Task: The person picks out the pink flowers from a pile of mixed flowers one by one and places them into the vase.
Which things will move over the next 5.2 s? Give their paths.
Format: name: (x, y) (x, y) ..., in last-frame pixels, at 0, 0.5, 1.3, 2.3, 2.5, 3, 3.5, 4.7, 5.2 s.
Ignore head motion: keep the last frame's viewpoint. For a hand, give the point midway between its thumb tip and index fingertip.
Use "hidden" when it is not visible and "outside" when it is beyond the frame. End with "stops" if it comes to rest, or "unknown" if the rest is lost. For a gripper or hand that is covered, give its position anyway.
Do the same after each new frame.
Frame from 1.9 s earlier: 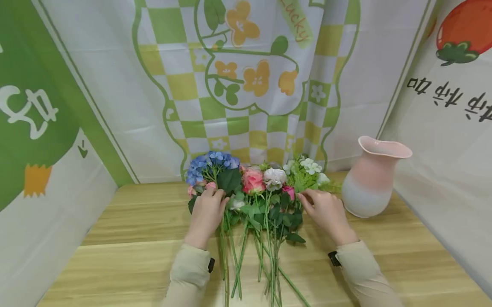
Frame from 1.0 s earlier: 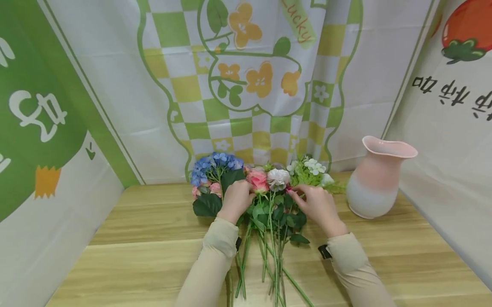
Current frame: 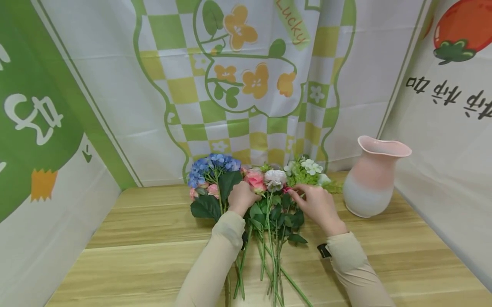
single coral-pink rose: (255, 180) (257, 175) (251, 158) (230, 143) (229, 143) (228, 153) (233, 159) (237, 161) (252, 148)
left hand: (250, 197) (251, 191) (244, 178) (237, 160) (237, 158) (239, 162) (242, 166) (247, 169) (233, 180)
right hand: (282, 191) (284, 189) (277, 185) (253, 181) (253, 178) (254, 180) (256, 180) (260, 179) (273, 166)

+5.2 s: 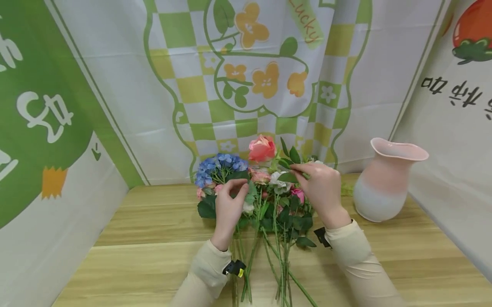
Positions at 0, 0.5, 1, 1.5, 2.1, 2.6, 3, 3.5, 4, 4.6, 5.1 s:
single coral-pink rose: (262, 148) (281, 126) (291, 107) (289, 99) (296, 95) (311, 94) (322, 95) (334, 101) (341, 104) (348, 106) (354, 109)
left hand: (242, 181) (225, 186) (209, 194) (192, 202) (177, 208) (168, 211) (160, 213) (154, 214) (147, 214) unknown
right hand: (283, 168) (302, 146) (314, 127) (315, 116) (325, 110) (336, 113) (343, 117) (352, 125) (357, 128) (363, 131) (367, 134)

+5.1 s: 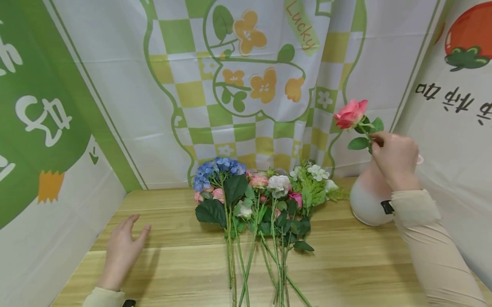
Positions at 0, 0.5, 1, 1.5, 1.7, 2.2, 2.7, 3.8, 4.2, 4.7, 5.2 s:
single coral-pink rose: (351, 114) (350, 120) (356, 121) (360, 128) (363, 130) (370, 133) (377, 133) (383, 138) (383, 141) (388, 142) (388, 142)
right hand: (363, 138) (363, 143) (363, 140) (359, 138) (361, 140) (367, 145) (373, 146) (378, 152) (379, 148) (364, 134) (332, 150)

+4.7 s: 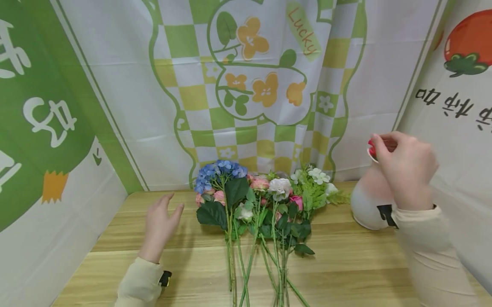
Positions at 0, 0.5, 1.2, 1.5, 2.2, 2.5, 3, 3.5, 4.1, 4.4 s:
left hand: (173, 197) (193, 191) (214, 189) (222, 190) (246, 186) (253, 186) stops
right hand: (365, 138) (332, 154) (312, 172) (309, 176) (303, 180) stops

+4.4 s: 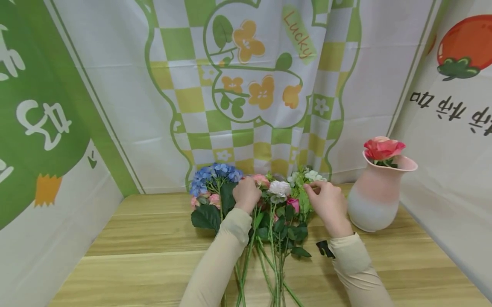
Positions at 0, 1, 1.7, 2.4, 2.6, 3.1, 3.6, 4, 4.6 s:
pink flower spray with two blooms and a bud: (260, 180) (257, 172) (248, 167) (243, 157) (244, 155) (236, 142) (238, 147) (245, 151) (246, 157)
left hand: (250, 190) (248, 180) (237, 176) (221, 174) (224, 173) (225, 161) (236, 168) (242, 172) (247, 177)
right hand: (298, 185) (297, 186) (292, 184) (289, 183) (288, 181) (279, 174) (270, 169) (262, 173) (258, 179)

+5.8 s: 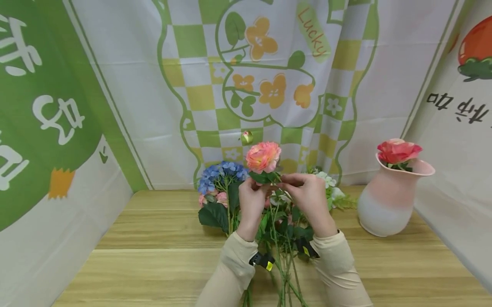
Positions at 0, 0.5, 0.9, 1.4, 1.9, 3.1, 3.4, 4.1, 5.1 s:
pink flower spray with two blooms and a bud: (263, 159) (274, 152) (283, 149) (291, 141) (296, 134) (302, 120) (303, 118) (314, 117) (335, 121)
left hand: (264, 176) (249, 180) (231, 184) (201, 186) (191, 197) (170, 213) (162, 212) (150, 216) unknown
right hand: (272, 180) (285, 173) (296, 166) (304, 156) (311, 146) (319, 126) (320, 123) (331, 125) (347, 132)

